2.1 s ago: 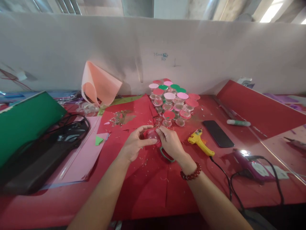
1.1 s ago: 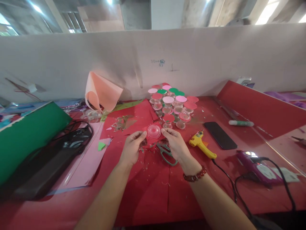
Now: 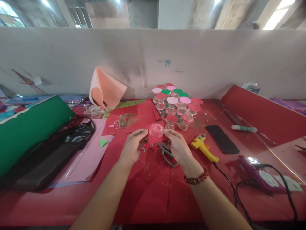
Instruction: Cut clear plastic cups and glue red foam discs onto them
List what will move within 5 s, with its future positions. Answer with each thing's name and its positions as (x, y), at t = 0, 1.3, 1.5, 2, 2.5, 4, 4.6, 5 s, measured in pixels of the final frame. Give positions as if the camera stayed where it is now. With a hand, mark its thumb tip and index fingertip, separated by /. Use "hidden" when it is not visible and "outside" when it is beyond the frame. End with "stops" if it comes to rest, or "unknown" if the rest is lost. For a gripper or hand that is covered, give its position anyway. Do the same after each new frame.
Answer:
clear plastic cup with red foam base: (156, 132) (151, 133) (151, 133) (150, 137) (151, 134) (156, 140) (157, 140) (157, 143)
left hand: (148, 131)/(148, 134) (153, 136)/(152, 130) (151, 136)/(149, 130) (149, 136)/(148, 125) (150, 137)/(149, 122) (150, 143)/(151, 126) (150, 133)/(152, 130) (150, 135)/(151, 132)
right hand: (163, 130)/(163, 133) (159, 136)/(159, 136) (159, 135)/(160, 136) (158, 137)/(161, 140) (159, 135)/(160, 139) (164, 133)/(161, 138) (163, 131)/(164, 135) (161, 133)/(163, 136)

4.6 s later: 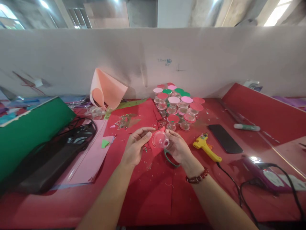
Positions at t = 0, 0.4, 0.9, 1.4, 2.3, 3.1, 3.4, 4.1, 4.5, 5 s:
clear plastic cup with red foam base: (160, 141) (159, 144) (164, 145) (164, 135) (156, 140) (149, 133) (148, 131) (150, 133) (153, 134) (153, 134)
left hand: (152, 133)/(154, 130) (152, 136)/(153, 133) (156, 139)/(156, 134) (160, 140)/(158, 133) (154, 133)/(154, 130) (147, 131)/(145, 128) (146, 130)/(146, 127) (148, 132)/(148, 129) (157, 137)/(156, 132) (160, 138)/(158, 134)
right hand: (165, 131)/(166, 135) (163, 133)/(165, 136) (158, 139)/(162, 140) (168, 129)/(170, 132) (163, 131)/(162, 135) (163, 131)/(163, 135) (158, 135)/(159, 136) (158, 137)/(159, 136) (160, 136)/(159, 134) (163, 137)/(162, 139)

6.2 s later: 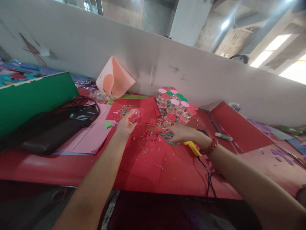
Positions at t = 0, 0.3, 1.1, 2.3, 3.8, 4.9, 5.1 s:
clear plastic cup with red foam base: (135, 116) (135, 115) (143, 115) (144, 116) (148, 119) (145, 116) (145, 116)
green-handled scissors: (167, 136) (171, 128) (158, 130) stops
left hand: (134, 112)/(131, 110) (135, 113)/(132, 110) (142, 115)/(140, 112) (143, 115)/(141, 111) (149, 120)/(146, 112) (144, 117)/(140, 106) (143, 117)/(139, 106)
right hand: (170, 141)/(170, 139) (171, 132)/(173, 128) (154, 132)/(157, 123) (155, 133)/(153, 127) (156, 132)/(157, 131) (156, 134)/(155, 133) (156, 134)/(156, 134)

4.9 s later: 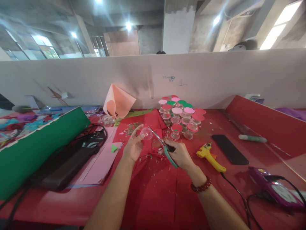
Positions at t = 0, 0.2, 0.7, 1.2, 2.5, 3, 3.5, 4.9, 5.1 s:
left hand: (145, 136)/(140, 124) (144, 135)/(140, 124) (138, 131)/(136, 131) (146, 134)/(145, 133) (146, 135)/(141, 127) (143, 134)/(139, 128) (144, 134)/(139, 134) (145, 135)/(141, 128) (144, 135)/(139, 127)
right hand: (162, 151)/(162, 150) (161, 151)/(162, 151) (161, 151)/(162, 151) (164, 150)/(170, 150) (162, 150)/(170, 153) (162, 150)/(164, 151) (163, 151)/(163, 146) (162, 151)/(162, 149) (162, 152)/(161, 148)

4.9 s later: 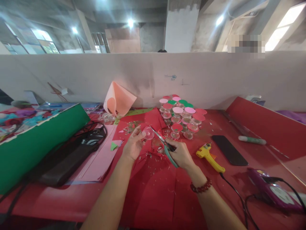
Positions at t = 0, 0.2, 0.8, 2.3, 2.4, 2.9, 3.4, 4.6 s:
left hand: (146, 134)/(141, 126) (144, 133)/(140, 125) (146, 133)/(142, 128) (146, 135)/(144, 125) (146, 135)/(144, 125) (146, 135)/(144, 126) (143, 131)/(139, 126) (150, 135)/(147, 128)
right hand: (162, 150)/(162, 148) (162, 151)/(161, 147) (163, 150)/(162, 142) (162, 151)/(161, 147) (162, 151)/(161, 147) (164, 150)/(163, 143) (163, 149)/(163, 152) (163, 149)/(164, 148)

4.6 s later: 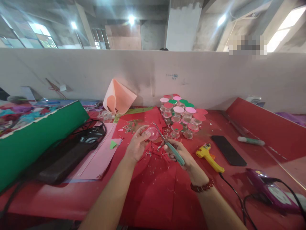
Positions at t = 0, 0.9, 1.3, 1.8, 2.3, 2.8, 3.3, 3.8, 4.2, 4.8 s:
clear plastic cup with red foam base: (152, 134) (147, 132) (147, 132) (145, 132) (142, 132) (151, 131) (156, 142) (163, 155) (161, 142) (164, 141)
green-handled scissors: (168, 145) (167, 146) (168, 146) (168, 142) (168, 146) (172, 147) (174, 148) (174, 150) (189, 148) (189, 148)
left hand: (150, 134)/(147, 127) (146, 133)/(143, 124) (145, 132)/(143, 124) (140, 128)/(145, 127) (139, 129)/(145, 126) (155, 136)/(151, 127) (161, 141)/(162, 141) (167, 166)/(169, 156) (160, 138)/(162, 135) (163, 141)/(166, 137)
right hand: (163, 148)/(164, 147) (161, 152)/(163, 150) (161, 151)/(163, 150) (164, 147)/(165, 141) (167, 149)/(168, 142) (173, 150)/(175, 147) (175, 149)/(173, 142) (174, 144)/(173, 145) (165, 140)/(162, 137) (166, 141)/(166, 140)

